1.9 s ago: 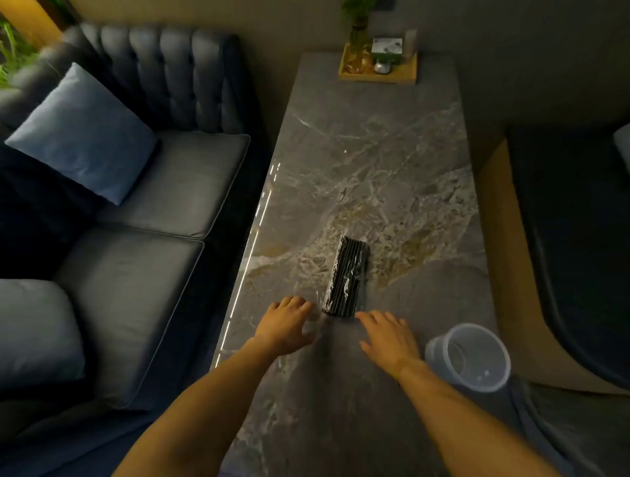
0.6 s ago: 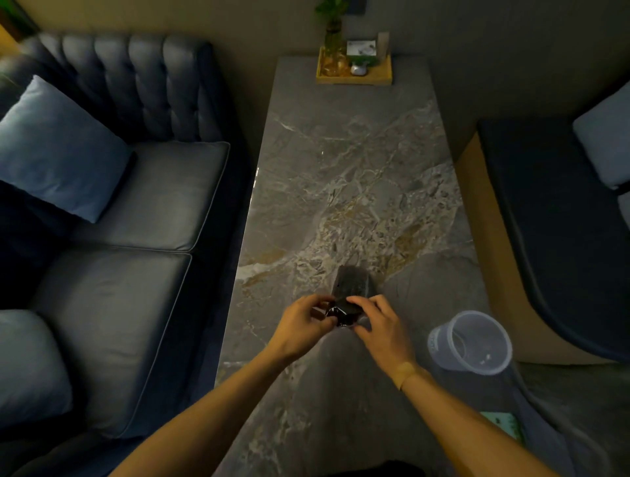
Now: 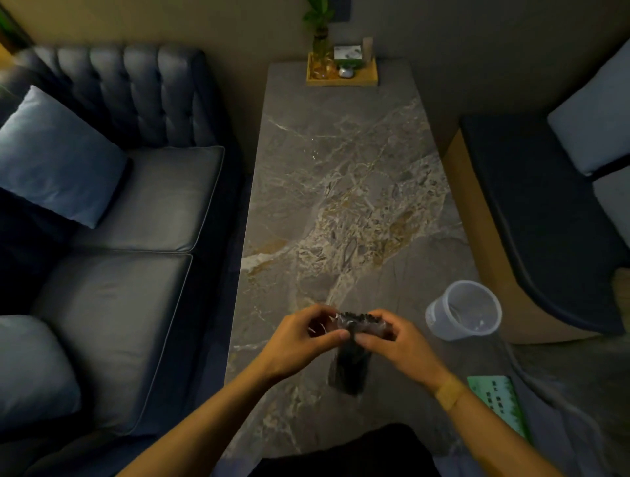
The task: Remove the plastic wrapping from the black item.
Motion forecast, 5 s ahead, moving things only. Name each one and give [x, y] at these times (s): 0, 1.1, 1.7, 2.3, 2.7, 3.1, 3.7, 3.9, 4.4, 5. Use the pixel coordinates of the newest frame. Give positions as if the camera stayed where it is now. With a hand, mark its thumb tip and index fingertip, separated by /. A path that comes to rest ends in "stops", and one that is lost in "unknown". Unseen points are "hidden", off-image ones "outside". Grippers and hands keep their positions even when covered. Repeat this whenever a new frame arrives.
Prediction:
bundle of black straws: [352, 354] [358, 420] [354, 401] [349, 402] [347, 398] [350, 397] [351, 397] [351, 383] [356, 328] [376, 331]
clear plastic wrapping: [352, 346] [357, 408] [354, 380] [351, 377] [353, 376] [364, 378] [366, 376] [366, 367] [369, 338] [379, 337]
left hand: [347, 334]/[342, 320] [340, 369]/[346, 355] [336, 332]/[331, 315] [334, 357]/[340, 339] [339, 359]/[349, 337] [340, 358]/[344, 337] [339, 332]/[335, 327] [339, 315]/[337, 314] [342, 304]/[340, 298] [385, 306]/[372, 280]
right hand: [358, 342]/[358, 326] [349, 406]/[364, 348] [350, 397]/[359, 357] [336, 368]/[361, 356] [361, 350]/[366, 352] [383, 359]/[386, 363] [383, 340]/[379, 334] [385, 328]/[383, 324] [403, 324]/[406, 309] [383, 303]/[385, 303]

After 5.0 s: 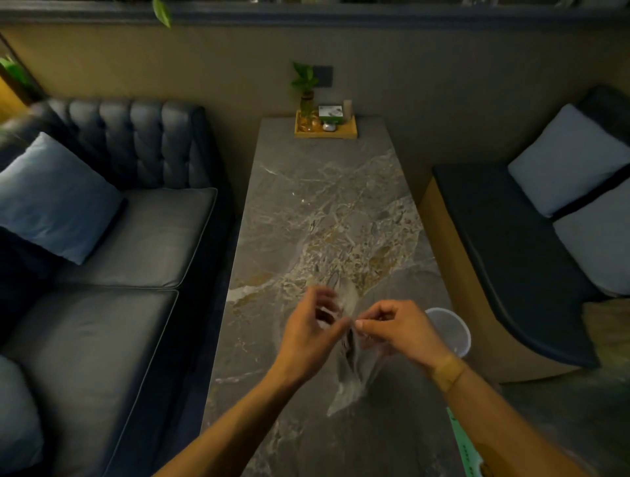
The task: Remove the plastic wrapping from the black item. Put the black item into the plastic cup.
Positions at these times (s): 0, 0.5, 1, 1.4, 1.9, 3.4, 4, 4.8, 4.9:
bundle of black straws: [348, 349] [339, 352] [337, 338] [336, 337] [340, 315] [352, 302] [358, 304] [382, 306] [389, 305]
clear plastic wrapping: [351, 354] [347, 360] [347, 344] [332, 347] [326, 328] [391, 303] [412, 305] [431, 291] [442, 288]
left hand: [357, 325]/[345, 302] [345, 329]/[346, 328] [314, 315]/[315, 312] [319, 308]/[319, 307] [331, 335]/[327, 315] [327, 282]/[328, 276] [356, 272]/[364, 266] [408, 247]/[422, 238] [426, 242]/[443, 233]
right hand: [355, 324]/[358, 324] [359, 321]/[350, 327] [388, 319]/[398, 328] [338, 337]/[349, 328] [339, 291]/[343, 290] [477, 307]/[476, 309] [479, 316]/[475, 314] [484, 320]/[479, 321] [485, 321]/[483, 322]

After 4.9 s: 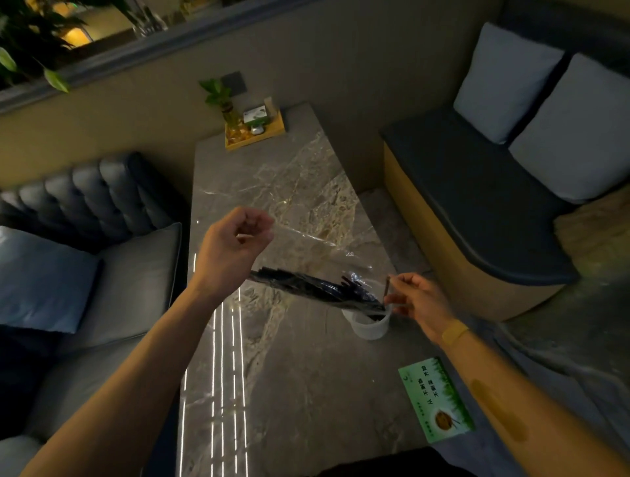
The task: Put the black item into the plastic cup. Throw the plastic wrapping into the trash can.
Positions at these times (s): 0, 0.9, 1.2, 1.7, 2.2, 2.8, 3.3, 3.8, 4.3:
bundle of black straws: [318, 291] [363, 294] stops
clear plastic wrapping: [319, 268] [312, 232] [299, 217] [245, 244] [224, 377] [253, 406] stops
left hand: [273, 233]/[274, 222] [279, 174]/[278, 157] [255, 157]/[249, 139] [157, 219]/[150, 209] [157, 372]/[152, 377] [191, 402]/[186, 399] [237, 437]/[225, 395] [226, 429]/[217, 389] [271, 361]/[274, 342]
right hand: [391, 281]/[390, 283] [387, 272]/[386, 272] [386, 261]/[383, 260] [333, 255]/[334, 257] [274, 330]/[277, 324] [301, 369]/[314, 349] [279, 426]/[282, 376] [281, 417]/[287, 369] [361, 369]/[370, 360]

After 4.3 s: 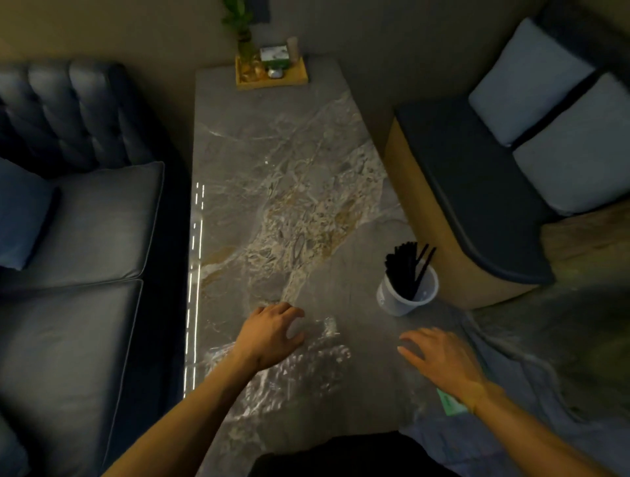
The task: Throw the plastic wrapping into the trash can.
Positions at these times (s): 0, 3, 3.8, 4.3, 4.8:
bundle of black straws: [405, 271] [429, 276] [418, 281] [411, 284] [410, 285]
left hand: [309, 329]/[308, 308] [446, 261]/[442, 255] [439, 266]/[436, 259] [412, 260]/[404, 262] [405, 261]/[399, 262]

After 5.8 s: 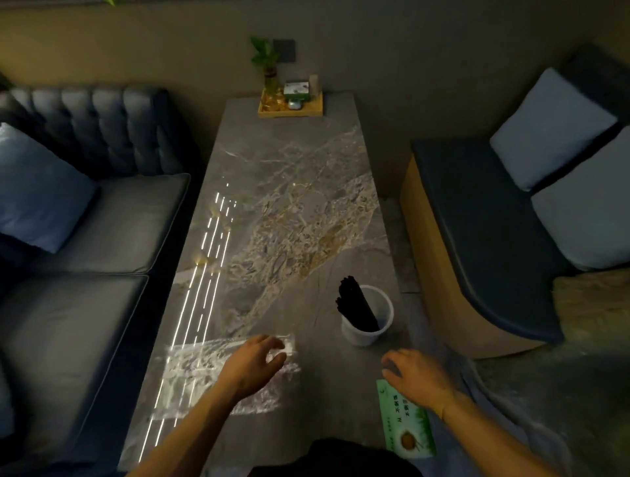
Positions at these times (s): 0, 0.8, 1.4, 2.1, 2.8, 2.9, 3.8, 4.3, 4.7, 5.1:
clear plastic wrapping: [224, 377] [224, 377] [232, 381] [299, 400] outside outside outside outside outside hidden
left hand: [281, 354]/[280, 344] [176, 375]/[184, 332] [189, 366]/[194, 340] [288, 371]/[282, 370] outside outside outside outside outside unknown
right hand: [381, 367]/[381, 359] [277, 369]/[278, 325] [281, 358]/[282, 356] [347, 412]/[357, 396] outside outside outside outside unknown

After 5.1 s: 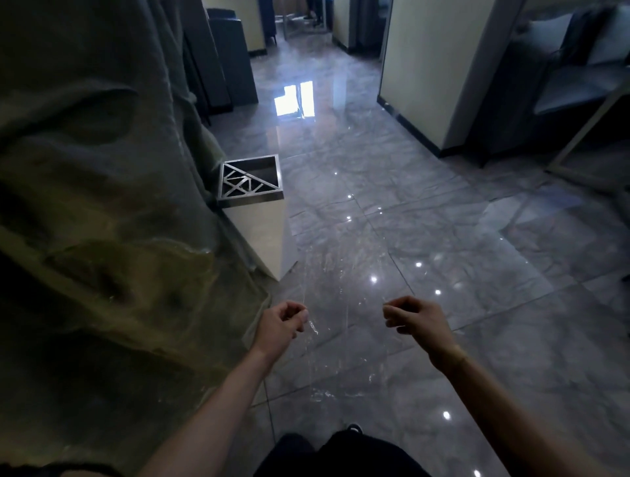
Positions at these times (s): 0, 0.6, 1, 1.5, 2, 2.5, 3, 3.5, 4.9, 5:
clear plastic wrapping: [346, 323] [350, 245] [331, 201] [340, 171] [349, 125] [303, 107] [263, 118] [250, 133] [279, 150] [280, 152]
left hand: [305, 315]/[306, 313] [317, 239]/[318, 237] [305, 195]/[305, 192] [317, 162]/[317, 160] [328, 127]/[328, 127] [288, 120]/[287, 119] [248, 128]/[247, 122] [248, 144]/[248, 138] [280, 164]/[276, 162] [284, 167]/[278, 163]
right hand: [385, 309]/[385, 309] [379, 235]/[380, 233] [358, 191]/[358, 189] [364, 156]/[364, 156] [368, 114]/[369, 116] [322, 105]/[321, 102] [274, 108]/[272, 105] [254, 124]/[252, 122] [270, 144]/[267, 147] [269, 144]/[266, 150]

